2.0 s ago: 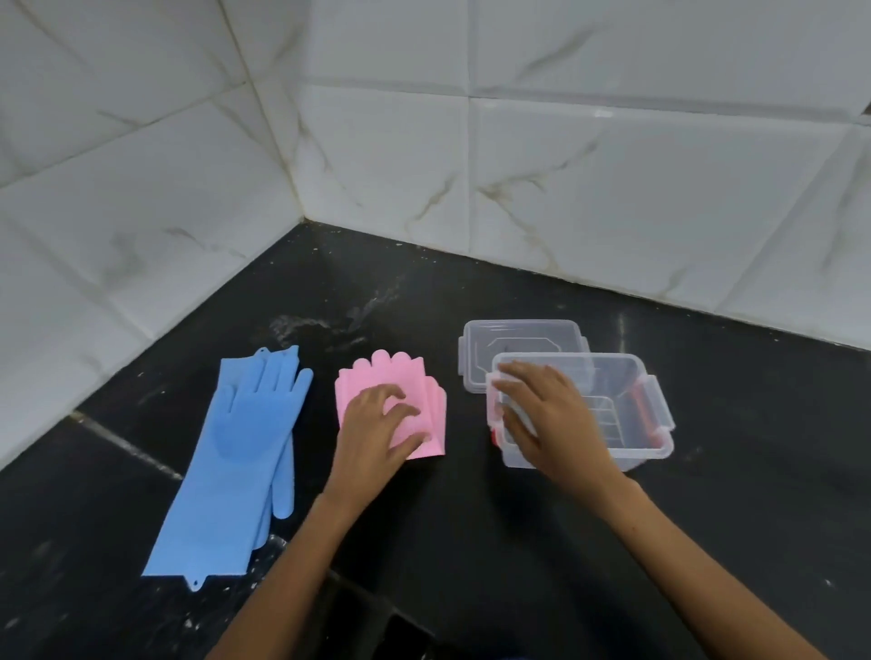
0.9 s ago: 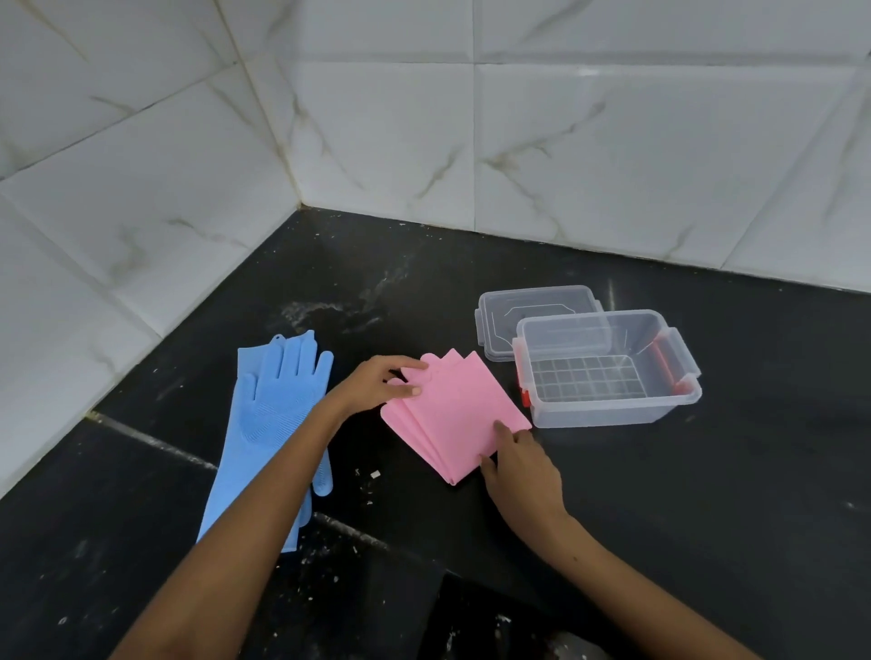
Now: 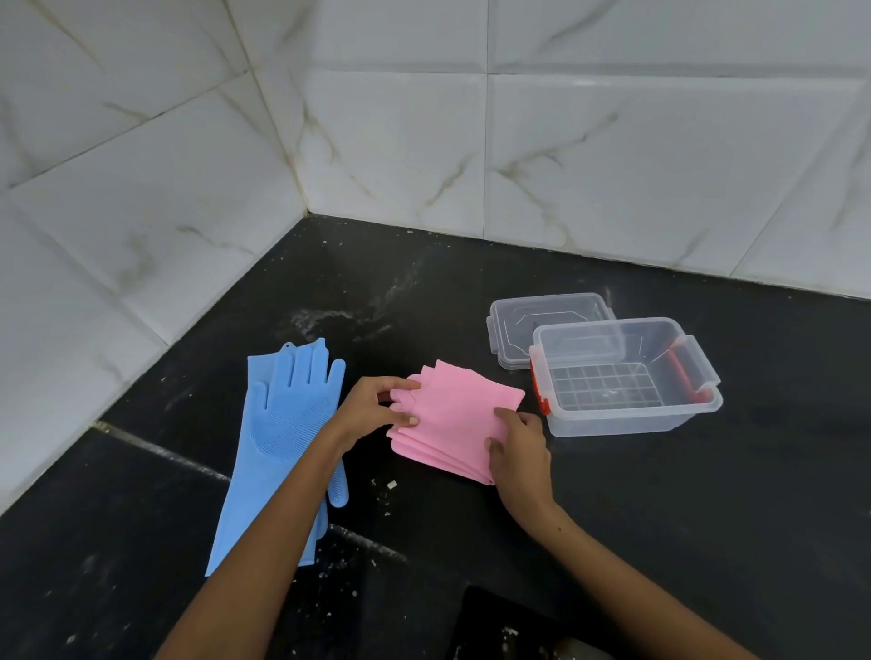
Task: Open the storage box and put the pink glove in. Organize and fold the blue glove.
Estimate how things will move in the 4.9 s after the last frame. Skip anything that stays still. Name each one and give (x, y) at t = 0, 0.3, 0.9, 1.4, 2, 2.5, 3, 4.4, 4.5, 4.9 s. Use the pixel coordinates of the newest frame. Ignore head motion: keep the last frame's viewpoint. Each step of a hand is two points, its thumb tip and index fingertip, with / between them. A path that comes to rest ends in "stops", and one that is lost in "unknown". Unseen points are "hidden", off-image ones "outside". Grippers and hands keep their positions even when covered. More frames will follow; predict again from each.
folded pink rubber gloves: (455, 420) (439, 411) (625, 345) (622, 361) (614, 379) (614, 387) (609, 386) (593, 381) stops
left hand: (417, 421)/(420, 384) (404, 415)/(401, 376) (578, 356)/(553, 311) (592, 377)/(564, 344) (597, 360)/(599, 343) (595, 410)/(593, 363) (585, 402)/(598, 362) (320, 440)/(302, 439) (309, 435)/(301, 437) (319, 436)/(305, 435)
right hand: (496, 436)/(502, 404) (483, 418)/(483, 382) (674, 343)/(662, 310) (648, 366)/(632, 333) (603, 397)/(590, 376) (643, 399)/(618, 380) (636, 395)/(625, 375) (321, 422)/(324, 411) (328, 420)/(332, 404) (326, 434)/(337, 409)

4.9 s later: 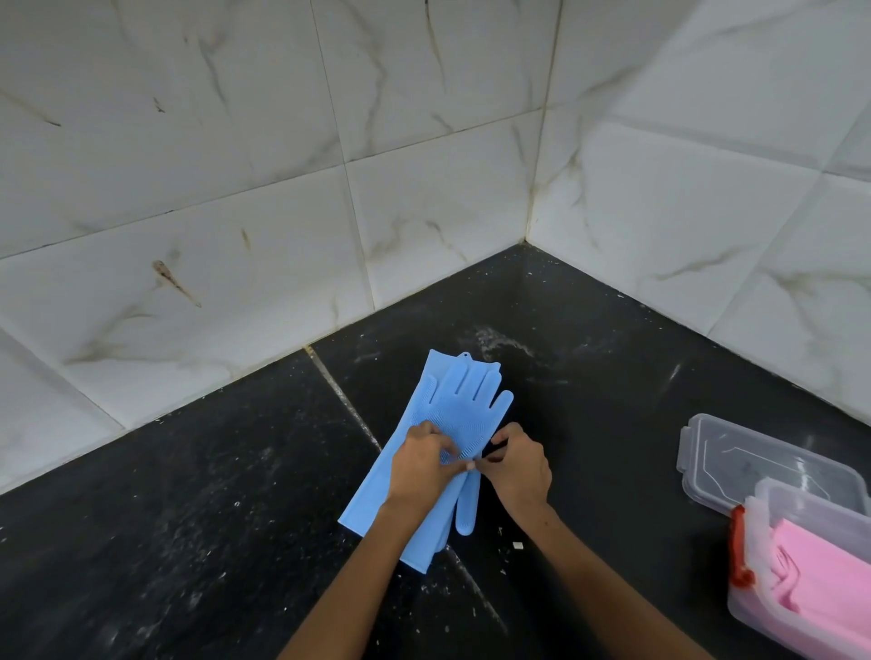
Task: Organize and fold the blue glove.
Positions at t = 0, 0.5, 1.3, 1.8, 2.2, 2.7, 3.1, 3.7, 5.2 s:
blue rubber glove: (433, 446) (482, 468) (509, 497) (587, 497) (588, 499) (594, 500) (624, 500) (612, 501) (612, 501)
blue rubber glove: (450, 480) (527, 475) (559, 482) (515, 478) (514, 477) (498, 461) (470, 473) (459, 476) (493, 496)
left hand: (470, 457)/(456, 448) (481, 441)/(471, 453) (463, 468)/(473, 461) (494, 471)/(491, 465) (461, 462)/(481, 462) (532, 485)/(526, 483) (476, 489)/(484, 478) (416, 448)/(422, 442) (514, 494)/(499, 446)
right hand: (476, 459)/(495, 441) (552, 467)/(567, 457) (551, 463)/(565, 488) (612, 462)/(622, 442) (579, 475)/(580, 471) (586, 465)/(590, 460) (551, 464)/(534, 443) (476, 518)/(464, 507) (549, 460)/(551, 469)

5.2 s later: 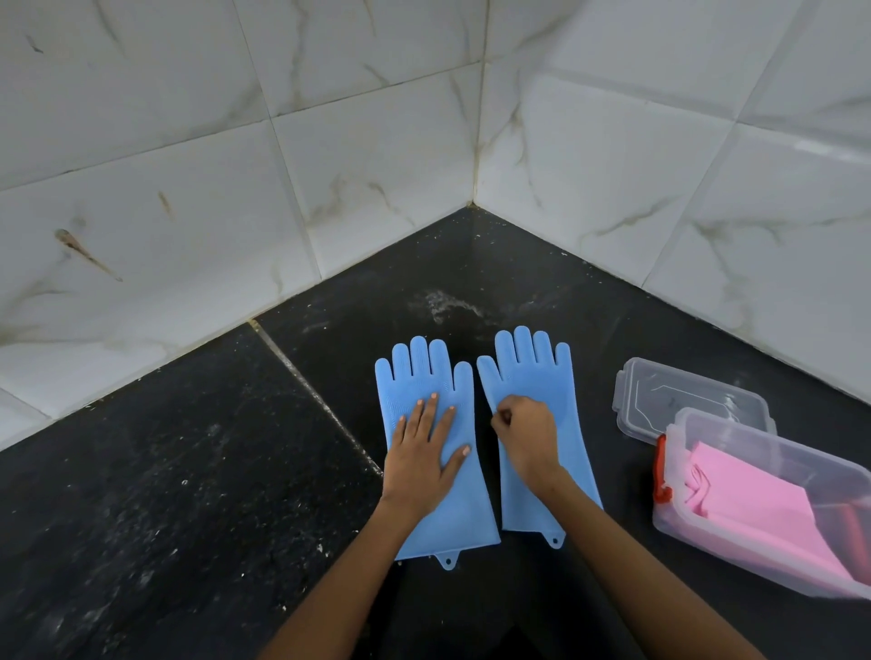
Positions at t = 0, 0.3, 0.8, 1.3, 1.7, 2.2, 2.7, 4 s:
blue rubber glove: (539, 435) (539, 435) (539, 435) (539, 435) (553, 440) (547, 447) (424, 446) (429, 442)
left hand: (464, 445)/(449, 402) (464, 433)/(450, 394) (475, 424)/(466, 388) (477, 415)/(467, 381) (590, 393)/(568, 392) (535, 368)/(531, 372) (378, 408)/(373, 412) (393, 448)/(381, 440)
right hand: (497, 410)/(499, 419) (515, 410)/(518, 384) (511, 421)/(519, 385) (526, 427)/(533, 392) (590, 450)/(593, 444) (543, 433)/(544, 422) (424, 443)/(424, 430) (484, 454)/(479, 453)

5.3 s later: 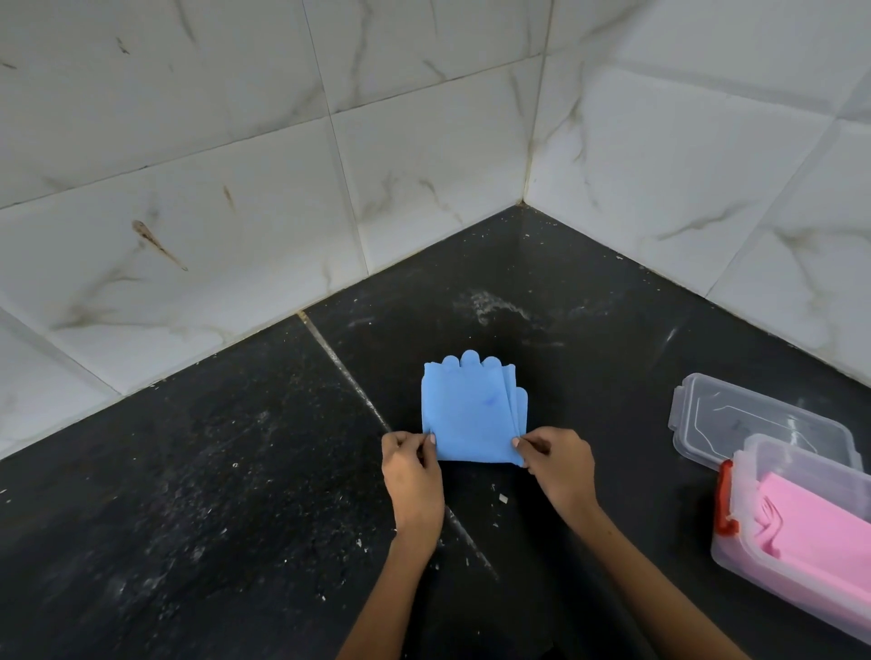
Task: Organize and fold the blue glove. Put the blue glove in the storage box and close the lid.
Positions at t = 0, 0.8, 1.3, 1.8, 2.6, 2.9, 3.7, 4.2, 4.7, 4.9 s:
blue rubber glove: (471, 411) (480, 433) (484, 433) (488, 434) (502, 416) (503, 418) (508, 417) (508, 420) (517, 419) (557, 416)
blue rubber glove: (517, 415) (443, 433) (480, 437) (488, 442) (501, 448) (505, 449) (506, 447) (506, 449) (514, 445) (551, 444)
left hand: (428, 439)/(429, 436) (455, 461)/(449, 468) (471, 430)/(464, 388) (458, 417)/(469, 386) (475, 434)/(461, 405) (500, 403)/(496, 372) (479, 428)/(469, 394) (481, 440)/(463, 398) (486, 429)/(466, 389) (519, 422)/(501, 376)
right hand: (516, 438)/(515, 445) (483, 436)/(484, 400) (485, 419)/(485, 409) (501, 497)/(497, 477) (532, 399)/(532, 377) (514, 407)/(525, 378) (548, 421)/(547, 395) (551, 423)/(547, 397) (563, 423)/(563, 392) (606, 422)/(607, 390)

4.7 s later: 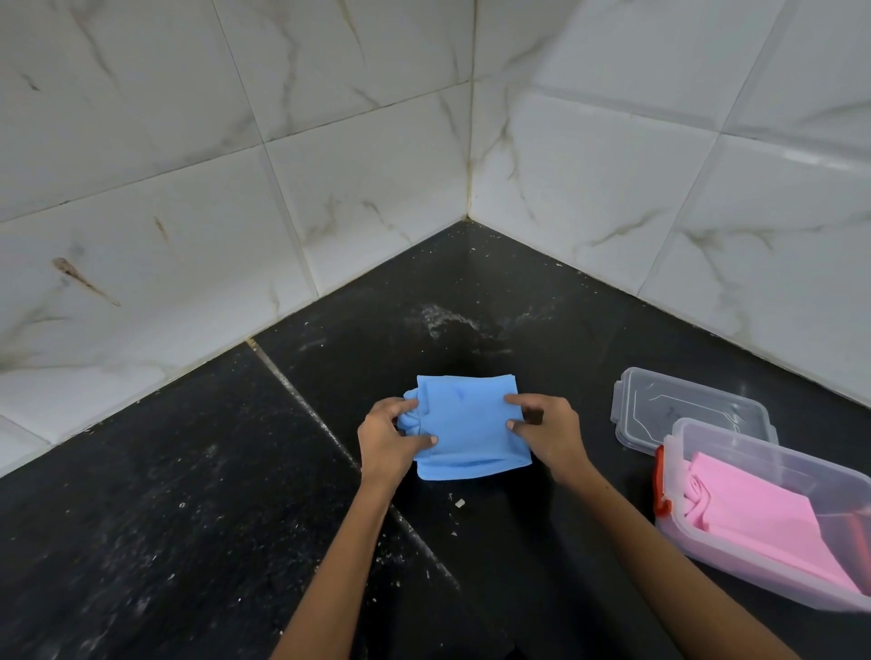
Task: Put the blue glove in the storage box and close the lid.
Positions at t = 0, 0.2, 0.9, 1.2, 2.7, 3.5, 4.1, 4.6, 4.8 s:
blue rubber glove: (468, 426) (503, 420) (803, 504) (773, 494) (781, 518) (771, 512) stops
blue rubber glove: (468, 452) (501, 447) (776, 534) (742, 526) (742, 538) (731, 535) hidden hidden hidden
clear plastic lid: (694, 415) (694, 415) (694, 415) (694, 415) (694, 415) (698, 397) (788, 497) (780, 508) (770, 510)
left hand: (438, 439)/(416, 402) (467, 429)/(448, 386) (747, 502)/(718, 443) (748, 505)/(714, 447) (737, 505)/(744, 486) (636, 375)/(656, 384) (738, 483)/(728, 458) (721, 507)/(684, 452) (711, 492)/(681, 441)
right hand: (511, 426)/(510, 396) (548, 420)/(548, 390) outside/(865, 490) (803, 515)/(798, 463) (838, 538)/(790, 520) (784, 408)/(786, 421) outside (730, 481)/(736, 429) (721, 480)/(732, 431)

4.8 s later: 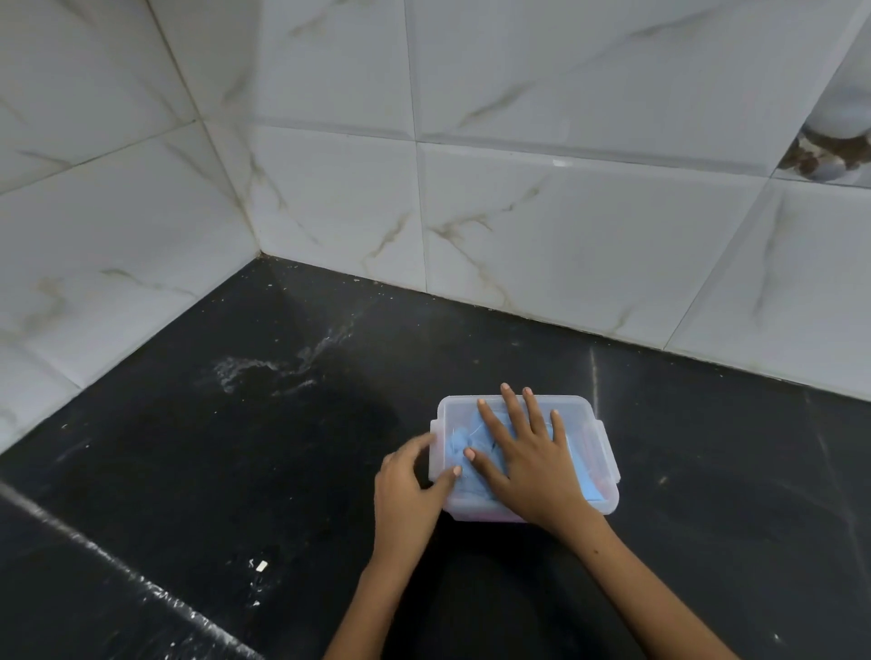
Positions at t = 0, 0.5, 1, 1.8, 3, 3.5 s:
folded pink rubber gloves: (493, 516) (493, 516) (493, 516) (493, 516) hidden (392, 471)
blue rubber glove: (510, 460) (510, 460) (510, 460) (510, 460) (510, 456) (397, 419)
clear plastic lid: (523, 455) (523, 454) (523, 453) (524, 451) (516, 453) (398, 412)
clear storage box with red latches: (523, 467) (523, 467) (523, 467) (523, 467) (513, 460) (401, 427)
left hand: (461, 463)/(436, 424) (457, 431)/(433, 409) (465, 431)/(439, 420) (496, 429)/(494, 386) (550, 444)/(541, 403) (360, 412)/(330, 378)
right hand: (471, 448)/(481, 398) (476, 446)/(483, 396) (476, 445)/(483, 397) (542, 434)/(543, 390) (584, 446)/(605, 414) (430, 403)/(468, 366)

